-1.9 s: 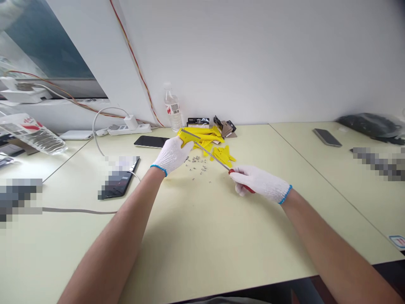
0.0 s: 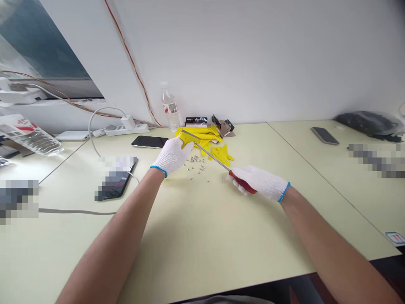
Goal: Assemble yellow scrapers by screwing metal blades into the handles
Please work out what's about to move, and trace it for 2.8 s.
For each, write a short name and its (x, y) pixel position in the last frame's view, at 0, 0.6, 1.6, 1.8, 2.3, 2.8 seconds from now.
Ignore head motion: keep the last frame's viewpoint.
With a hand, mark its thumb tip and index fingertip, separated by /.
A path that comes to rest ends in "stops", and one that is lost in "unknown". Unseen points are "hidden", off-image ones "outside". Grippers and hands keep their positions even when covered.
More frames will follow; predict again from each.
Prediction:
red-handled screwdriver: (229, 171) (229, 168) (229, 168) (231, 168) (249, 157) (251, 161)
right hand: (230, 170)/(234, 183) (230, 175)/(234, 180) (229, 173)/(238, 178) (233, 176)/(241, 172) (248, 160)/(252, 162) (226, 153)/(230, 160)

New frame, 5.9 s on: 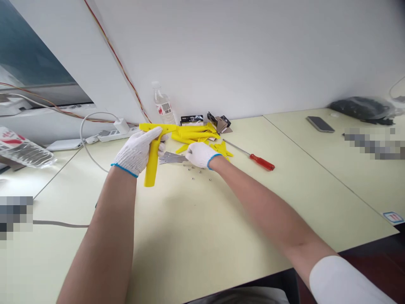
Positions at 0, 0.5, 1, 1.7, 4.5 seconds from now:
assembled yellow scraper: (154, 148) (155, 150) (179, 157) (185, 159) hidden
left hand: (164, 131)/(163, 134) (167, 139)/(167, 140) (194, 154)/(184, 167) (202, 154)/(193, 164) unknown

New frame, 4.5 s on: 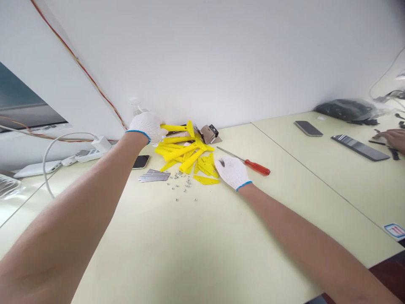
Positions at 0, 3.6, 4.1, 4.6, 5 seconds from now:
yellow scraper handle: hidden (123, 165) (125, 165) (125, 167) (169, 181)
metal scraper blade: hidden hidden hidden (163, 146) (194, 178)

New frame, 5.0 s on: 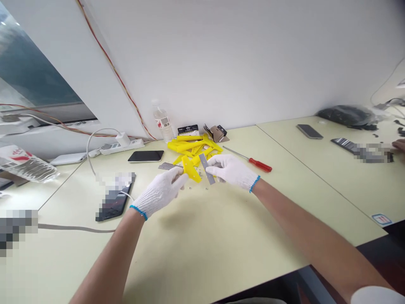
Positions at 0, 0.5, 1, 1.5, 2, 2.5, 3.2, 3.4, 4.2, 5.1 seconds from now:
yellow scraper handle: (186, 171) (199, 182) (200, 184) (200, 185) (201, 185) (202, 186) (203, 185) (203, 185) (199, 182) (200, 182)
metal scraper blade: (207, 169) (210, 182) (209, 184) (208, 185) (208, 184) (210, 186) (213, 181) (213, 182) (209, 180) (209, 181)
left hand: (187, 176)/(182, 186) (198, 184)/(193, 194) (201, 186)/(193, 197) (204, 187)/(197, 199) (203, 190)/(200, 186) (205, 191)/(201, 188) (206, 192)/(201, 188) (205, 192)/(200, 193) (200, 191)/(195, 196) (201, 191)/(198, 186)
right hand: (207, 170)/(207, 171) (209, 182)/(212, 184) (208, 185)/(213, 188) (208, 186)/(213, 188) (206, 186)/(212, 189) (207, 187)/(215, 194) (211, 181)/(219, 190) (211, 180)/(218, 189) (217, 138)/(220, 157) (220, 158)/(220, 156)

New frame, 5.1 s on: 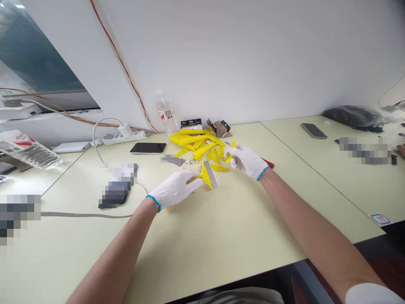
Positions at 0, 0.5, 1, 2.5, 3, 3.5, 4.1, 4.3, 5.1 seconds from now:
metal scraper blade: (211, 175) (211, 174) (211, 175) hidden (217, 170) (216, 170) (220, 177) stops
yellow clamp plate: (229, 151) (235, 157) (230, 168) (213, 177) stops
left hand: (203, 184)/(200, 180) (204, 182)/(199, 186) (203, 181)/(195, 190) (207, 182)/(207, 183) (208, 181)/(207, 185) (208, 182)/(208, 186) (207, 185)/(210, 187) (207, 184)/(210, 186) (206, 184)/(210, 183)
right hand: (223, 153)/(223, 151) (227, 160)/(231, 161) (235, 168)/(235, 168) (214, 176)/(218, 175) (214, 174)/(219, 169) (214, 172)/(217, 176) (217, 174)/(222, 180) stops

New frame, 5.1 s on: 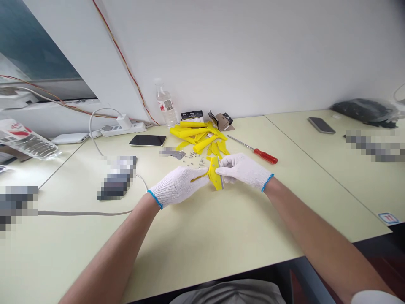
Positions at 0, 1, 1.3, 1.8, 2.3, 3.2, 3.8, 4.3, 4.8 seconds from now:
yellow scraper handle: (205, 174) (207, 173) (207, 173) (206, 173) (182, 157) (178, 155) (188, 161) (189, 161) (185, 163)
metal scraper blade: (221, 172) (217, 172) (216, 171) (216, 171) (196, 155) (191, 152) (200, 154) (203, 155) hidden
yellow clamp plate: (215, 173) (212, 173) (212, 173) (211, 173) (192, 156) (186, 153) (196, 157) (198, 157) (195, 160)
left hand: (206, 178)/(211, 177) (211, 171)/(202, 183) (210, 173)/(203, 182) (210, 174)/(199, 185) (190, 158)/(184, 169) (185, 155)/(181, 167) (192, 160)/(188, 148) (193, 166)/(196, 149) (188, 164)/(192, 152)
right hand: (217, 171)/(222, 177) (214, 172)/(220, 176) (212, 173)/(217, 177) (211, 173)/(215, 177) (231, 152)/(231, 157) (206, 159)/(207, 165) (199, 166)/(206, 173) (201, 165)/(207, 172) (194, 154)/(201, 167)

